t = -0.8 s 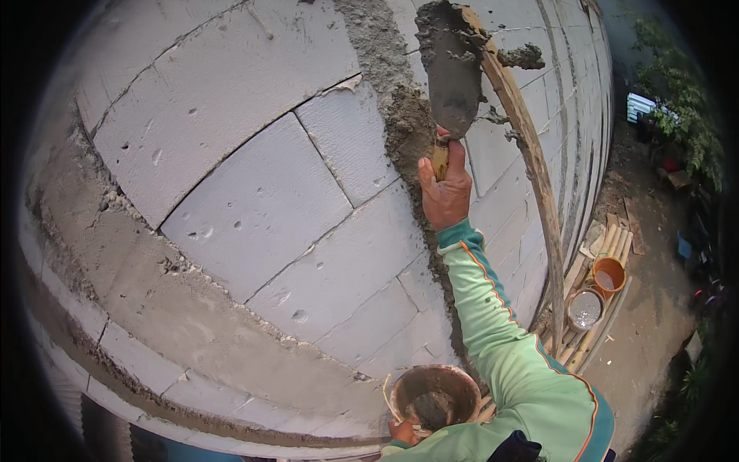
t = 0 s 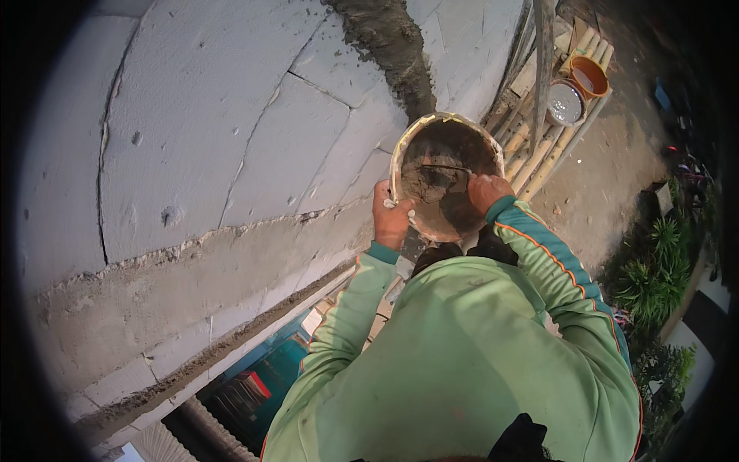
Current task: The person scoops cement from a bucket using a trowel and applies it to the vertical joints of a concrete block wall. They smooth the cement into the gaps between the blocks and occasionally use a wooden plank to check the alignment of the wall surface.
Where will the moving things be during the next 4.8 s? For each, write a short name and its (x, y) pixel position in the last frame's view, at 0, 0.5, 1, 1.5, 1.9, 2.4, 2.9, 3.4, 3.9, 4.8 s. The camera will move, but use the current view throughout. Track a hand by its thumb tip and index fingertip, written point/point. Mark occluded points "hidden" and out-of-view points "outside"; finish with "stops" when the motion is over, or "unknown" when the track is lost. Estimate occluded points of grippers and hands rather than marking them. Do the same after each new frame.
cement-stained bucket with yellow handle: (447, 177) (466, 161) (445, 168) (408, 201) (398, 202) (407, 199) (445, 151) (454, 139) (465, 132) (451, 164)
trowel with wooden handle: (445, 176) (491, 175) (452, 193) hidden hidden (427, 176) (447, 139) (451, 162) (460, 160) (456, 174)
left hand: (412, 201)/(400, 178) (437, 203)/(426, 178) (410, 206)/(393, 190) (390, 236)/(371, 237) (387, 232)/(369, 234) (386, 229)/(367, 230) (405, 179)/(393, 156) (408, 163)/(398, 137) (417, 160)/(406, 133) (418, 202)/(402, 189)
right hand: (473, 188)/(475, 184) (495, 175)/(501, 178) (481, 218)/(469, 222) unknown

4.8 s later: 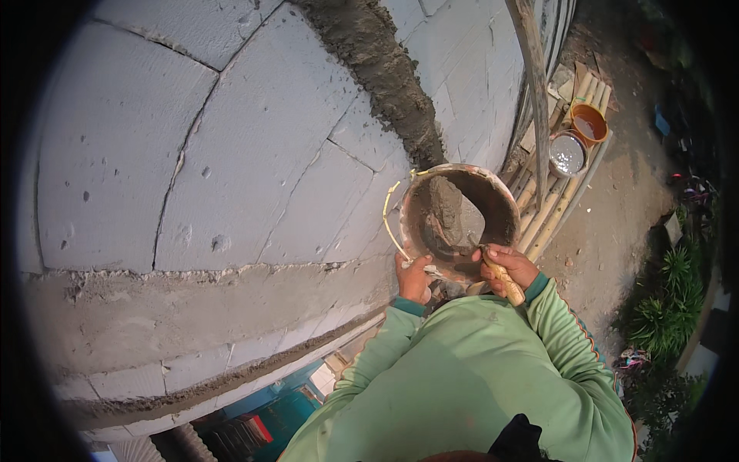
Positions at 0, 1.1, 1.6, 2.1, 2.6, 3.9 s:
cement-stained bucket with yellow handle: (458, 223) (407, 273) (454, 238) (461, 203) (476, 188) (493, 203)
trowel with wooden handle: (462, 231) (304, 12) (451, 227) (460, 215) (461, 202) (476, 225)
left hand: (429, 258)/(415, 247) (398, 289)/(385, 290) (423, 258)/(413, 245) (423, 225)/(415, 207) (428, 214)/(422, 190) (457, 237)/(446, 218)
right hand: (491, 250)/(478, 259) (358, 74)/(352, 45) (474, 239)/(475, 236) (489, 220)/(488, 216) (480, 225)/(481, 219) (487, 258)/(481, 251)

